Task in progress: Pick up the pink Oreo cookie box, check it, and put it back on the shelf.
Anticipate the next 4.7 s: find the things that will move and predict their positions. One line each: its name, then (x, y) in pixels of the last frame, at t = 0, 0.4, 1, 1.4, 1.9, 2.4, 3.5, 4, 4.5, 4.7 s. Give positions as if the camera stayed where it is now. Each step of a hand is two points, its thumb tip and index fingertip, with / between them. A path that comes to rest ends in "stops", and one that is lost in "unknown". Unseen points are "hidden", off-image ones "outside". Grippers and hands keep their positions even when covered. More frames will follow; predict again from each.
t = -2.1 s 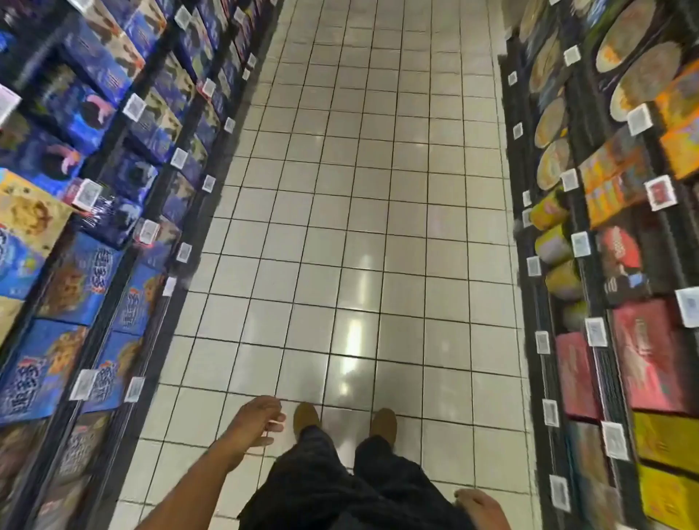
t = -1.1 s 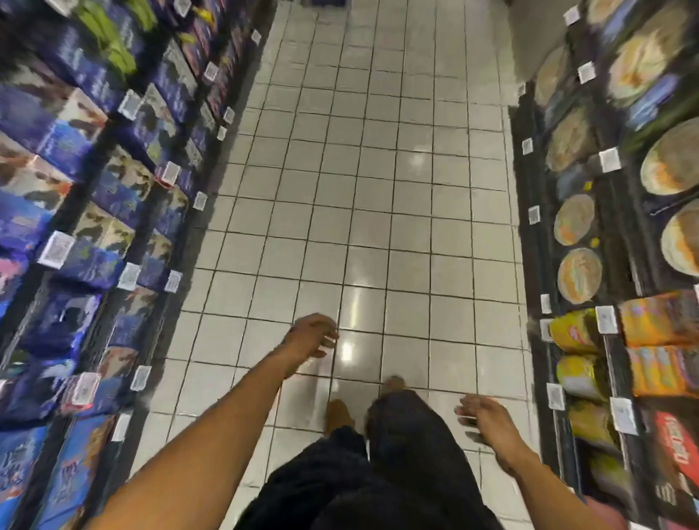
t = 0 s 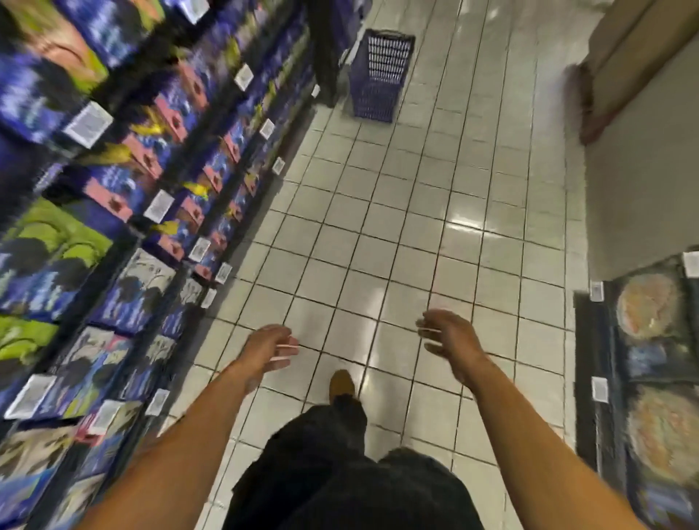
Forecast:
left hand: (293, 321)/(299, 321) (378, 125)/(382, 128) (323, 95)/(326, 98) outside outside outside outside outside outside outside
right hand: (430, 313)/(424, 313) (478, 275)/(471, 277) (424, 26)/(419, 26) outside outside outside outside outside outside outside

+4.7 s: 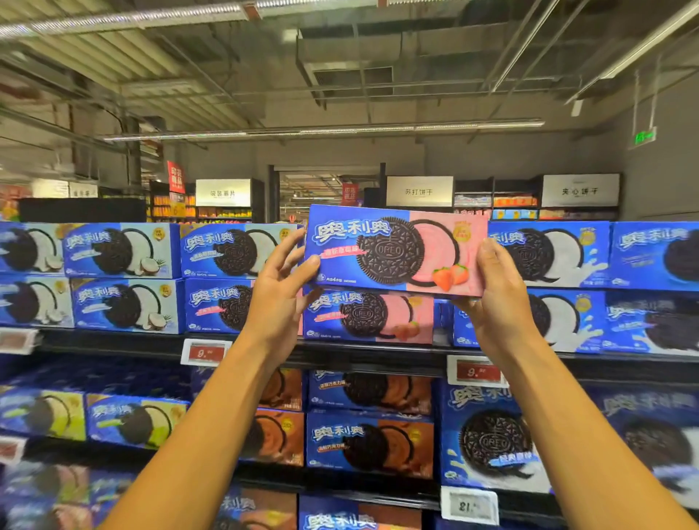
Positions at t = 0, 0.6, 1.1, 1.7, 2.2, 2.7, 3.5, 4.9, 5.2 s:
pink strawberry Oreo box: (396, 250) (395, 278) (361, 287) (336, 302) (320, 331) (336, 342) (359, 329) (342, 311) (343, 332)
left hand: (316, 260)/(308, 233) (312, 297)/(313, 263) (249, 305)/(269, 282) (209, 323)/(238, 300) (176, 392)/(234, 340) (167, 391)/(237, 347) (234, 355)/(267, 331) (221, 338)/(233, 321) (208, 342)/(215, 325)
right hand: (480, 242)/(463, 239) (491, 271)/(461, 259) (437, 299)/(420, 273) (377, 332)/(364, 327) (340, 360)/(325, 347) (383, 369)/(369, 362) (449, 362)/(448, 326) (434, 353)/(428, 316) (414, 371)/(416, 330)

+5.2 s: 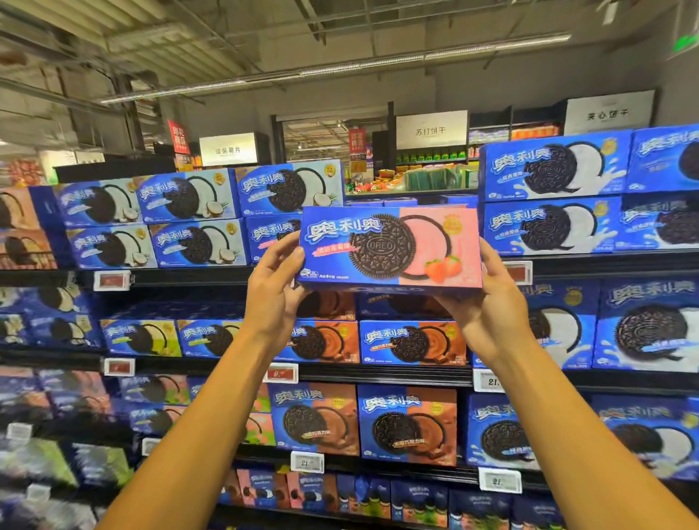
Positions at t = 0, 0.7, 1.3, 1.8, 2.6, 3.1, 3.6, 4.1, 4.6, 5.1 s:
pink strawberry Oreo box: (390, 248) (386, 239) (377, 244) (371, 232) (404, 224) (398, 222) (385, 233) (390, 212) (378, 221) (393, 221)
left hand: (298, 249)/(302, 237) (288, 236)/(304, 229) (288, 243)/(284, 219) (285, 241)/(275, 221) (381, 234)/(368, 185) (347, 219)/(336, 181) (330, 236)/(318, 206) (376, 202)/(394, 203) (301, 231)/(337, 210) (310, 233)/(321, 213)
right hand: (459, 263)/(458, 233) (469, 229)/(446, 222) (446, 246)/(450, 210) (430, 263)/(457, 208) (447, 249)/(431, 242) (459, 244)/(447, 240) (452, 233)/(462, 212) (460, 195)/(423, 187) (444, 224)/(435, 196) (459, 234)/(477, 193)

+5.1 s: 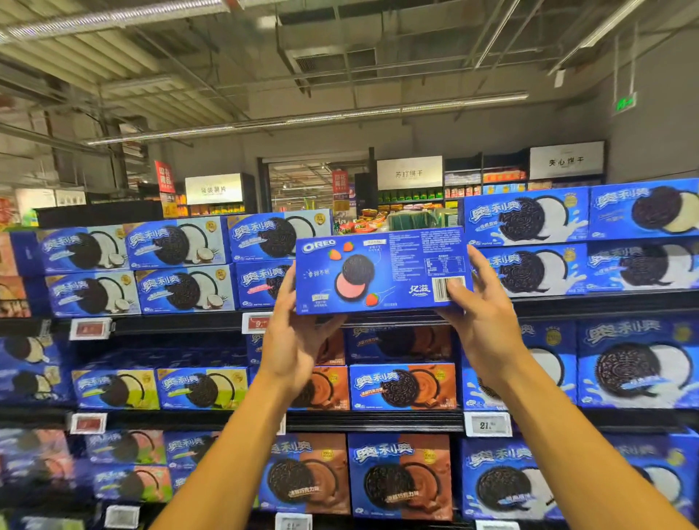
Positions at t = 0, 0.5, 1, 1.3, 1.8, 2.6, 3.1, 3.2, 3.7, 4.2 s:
pink strawberry Oreo box: (383, 271) (387, 280) (392, 283) (379, 283) (400, 292) (382, 310) (368, 307) (371, 304) (362, 291) (346, 299)
left hand: (304, 284)/(314, 263) (303, 288)/(316, 266) (312, 286)/(314, 268) (331, 285)/(331, 260) (389, 311)/(384, 274) (306, 320)/(307, 295) (301, 313)/(292, 288) (301, 310)/(301, 284) (331, 316)/(321, 268) (291, 306)/(290, 271)
right hand: (445, 283)/(459, 245) (449, 292)/(461, 251) (453, 296)/(457, 263) (435, 297)/(446, 270) (410, 278)/(403, 259) (458, 297)/(429, 289) (445, 297)/(424, 292) (445, 297)/(425, 296) (418, 306)/(400, 307) (427, 300)/(409, 309)

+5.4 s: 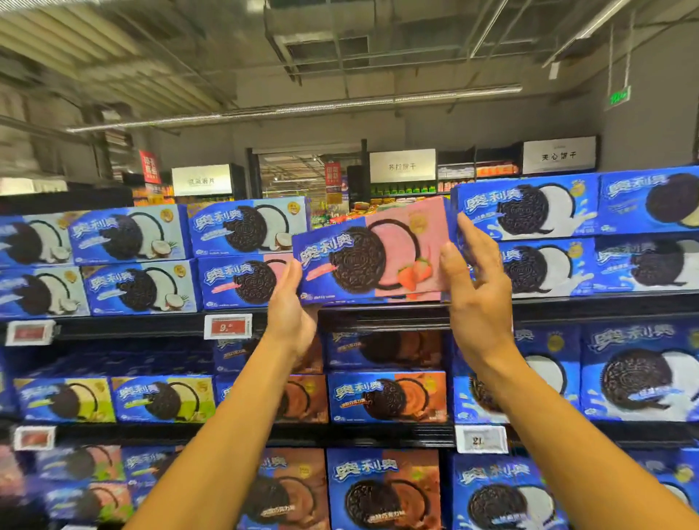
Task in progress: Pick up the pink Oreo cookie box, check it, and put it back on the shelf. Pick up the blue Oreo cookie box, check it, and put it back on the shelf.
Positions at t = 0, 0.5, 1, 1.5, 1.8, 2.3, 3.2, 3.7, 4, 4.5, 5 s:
pink strawberry Oreo box: (374, 252) (381, 206) (382, 218) (377, 218) stops
blue original Oreo box: (526, 208) (526, 208) (526, 208) (526, 208) (526, 208) (526, 208) (532, 207) (539, 201) (537, 219) (475, 248) (428, 306)
left hand: (297, 263)/(313, 253) (308, 199)/(298, 177) (324, 213)/(315, 208) (339, 222)/(321, 208) (325, 223)/(310, 202) (388, 211)/(399, 195) (486, 208)/(477, 194) (483, 211)/(474, 180) (475, 235)/(461, 202) (393, 265)/(386, 240) (339, 319)/(339, 292)
right hand: (446, 246)/(460, 216) (443, 215)/(433, 215) (436, 210)/(442, 206) (428, 208)/(435, 208) (434, 210)/(440, 204) (546, 182)/(534, 170) (605, 208)/(608, 184) (604, 209)/(619, 179) (600, 229)/(626, 194) (552, 247)/(564, 229) (508, 314)/(510, 282)

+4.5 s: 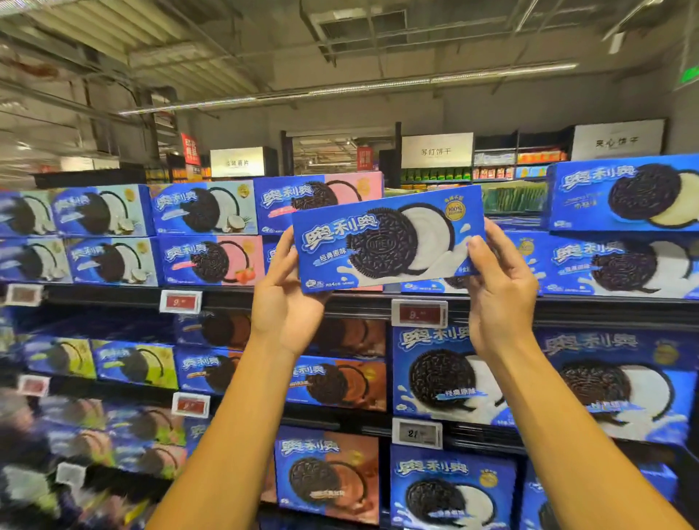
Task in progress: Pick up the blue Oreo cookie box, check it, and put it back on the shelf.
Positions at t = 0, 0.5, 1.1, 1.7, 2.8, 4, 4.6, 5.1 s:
blue original Oreo box: (389, 238) (326, 296) (311, 370) (378, 417) (357, 397) (368, 373) (355, 358) (356, 379)
left hand: (304, 252)/(304, 226) (232, 301)/(245, 275) (233, 392)/(236, 339) (332, 449)/(327, 377) (307, 407)/(322, 395) (280, 366)/(274, 335) (284, 377)/(253, 330) (273, 369)/(269, 332)
right hand: (470, 241)/(482, 222) (411, 308)/(426, 276) (391, 393)/(380, 385) (432, 439)/(416, 439) (365, 457)/(415, 388) (437, 392)/(468, 361) (418, 401)/(457, 350) (434, 389)/(456, 345)

